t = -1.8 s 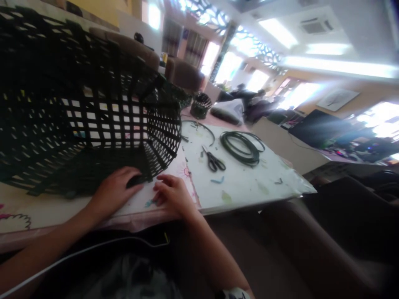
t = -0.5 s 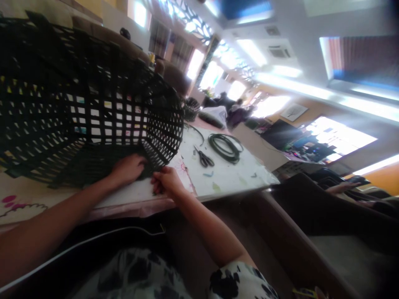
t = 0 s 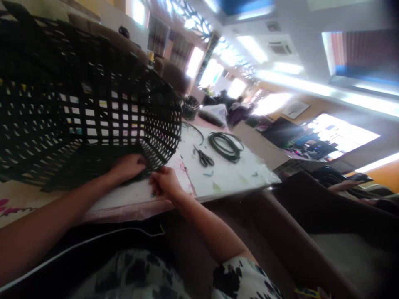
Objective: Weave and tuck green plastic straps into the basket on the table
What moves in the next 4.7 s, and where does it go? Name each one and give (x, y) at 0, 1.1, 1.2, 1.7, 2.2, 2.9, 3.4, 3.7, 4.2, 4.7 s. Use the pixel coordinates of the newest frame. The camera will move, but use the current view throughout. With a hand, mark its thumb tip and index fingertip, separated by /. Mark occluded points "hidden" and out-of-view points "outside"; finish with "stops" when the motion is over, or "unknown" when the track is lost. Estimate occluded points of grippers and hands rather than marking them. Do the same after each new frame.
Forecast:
large dark green woven basket: (94, 110) (92, 107) (92, 107) (97, 107) (101, 111) (81, 115) (76, 123) (72, 120) (95, 119) (93, 115)
left hand: (142, 165)/(146, 165) (142, 163)/(147, 163) (142, 162)/(148, 160) (146, 165)/(146, 165) (148, 174)/(145, 175) (99, 211)/(101, 220) (105, 214)/(99, 235) (108, 214)/(108, 232) (116, 215)/(111, 233) (117, 215)/(112, 232)
right hand: (151, 174)/(153, 175) (151, 175)/(152, 175) (151, 176)/(153, 175) (155, 168)/(155, 175) (160, 168)/(159, 171) (115, 197)/(113, 198) (111, 245)/(93, 237) (121, 214)/(121, 209) (123, 217)/(123, 214) (127, 214)/(127, 214)

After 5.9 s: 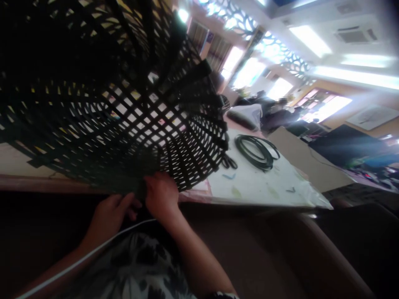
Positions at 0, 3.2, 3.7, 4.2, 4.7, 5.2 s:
large dark green woven basket: (122, 98) hidden (132, 106) (134, 95) (134, 97) (132, 93)

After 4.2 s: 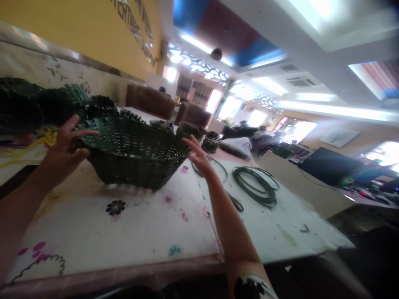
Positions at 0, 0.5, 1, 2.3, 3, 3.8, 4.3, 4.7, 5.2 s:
large dark green woven basket: (136, 154) (136, 155) (135, 155) (124, 167) (126, 168) (125, 170) (137, 165) (135, 163) (129, 162)
left hand: (95, 146)/(92, 142) (97, 145)/(89, 135) (105, 155)/(104, 151) unknown
right hand: (183, 150)/(182, 143) (177, 159)/(181, 155) (155, 171)/(157, 157) (155, 229)/(159, 237) (152, 254)/(152, 255) (153, 255)/(154, 259) (155, 253)/(155, 262) (128, 258)/(136, 244) (78, 265)/(90, 231)

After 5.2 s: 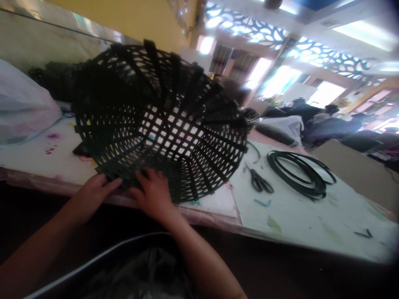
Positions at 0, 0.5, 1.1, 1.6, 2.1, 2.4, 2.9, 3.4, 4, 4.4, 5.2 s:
large dark green woven basket: (161, 125) (158, 126) (156, 126) (152, 122) (153, 119) (153, 119) (157, 119) (155, 120) (151, 118) (154, 119) (154, 117)
left hand: (125, 178)/(124, 179) (129, 178)/(125, 181) (127, 180)/(125, 179) (115, 169)/(119, 165) (112, 167)/(114, 163) (109, 121)/(112, 116) (133, 112)/(137, 115) (134, 116)/(135, 121) (148, 119)/(143, 124) (161, 124)/(157, 127) (163, 127)/(157, 131)
right hand: (129, 188)/(135, 172) (129, 192)/(134, 176) (130, 193)/(137, 177) (161, 120)/(167, 126) (168, 121)/(168, 122) (156, 119)/(153, 115) (151, 119)/(152, 121) (150, 119)/(152, 123) (159, 143)/(157, 147) unknown

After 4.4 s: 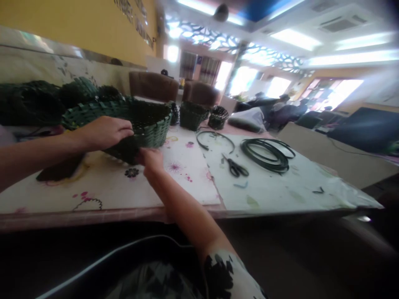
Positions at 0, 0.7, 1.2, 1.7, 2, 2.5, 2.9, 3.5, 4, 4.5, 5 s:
large dark green woven basket: (125, 129) (125, 128) (125, 128) (126, 129) (126, 129) (126, 128) (127, 127) (127, 129) (119, 127) (115, 126) (129, 132)
left hand: (132, 133)/(129, 136) (135, 136)/(131, 140) (131, 133)/(128, 136) (129, 131)/(127, 134) (133, 135)/(130, 138) (134, 130)/(130, 138) (133, 134)/(127, 140) (127, 124)/(126, 121) (67, 124)/(65, 113) (119, 151)/(122, 146) (111, 214)/(120, 212)

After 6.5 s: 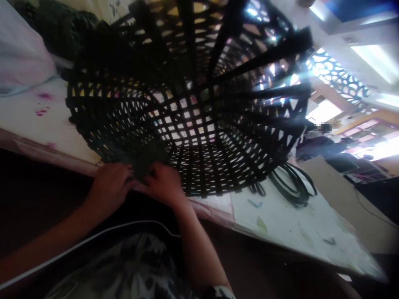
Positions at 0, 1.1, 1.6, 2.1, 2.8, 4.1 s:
large dark green woven basket: (184, 98) (177, 110) (176, 111) (172, 103) (168, 96) (170, 92)
left hand: (136, 179)/(132, 178) (137, 178)/(135, 174) (137, 177)/(140, 173) (140, 177)/(139, 173) (135, 178)/(132, 174) (136, 180)/(149, 173)
right hand: (139, 181)/(148, 177) (151, 170)/(148, 172) (152, 171)/(147, 170) (149, 172)/(148, 170) (147, 171)/(151, 172) (154, 171)/(152, 169)

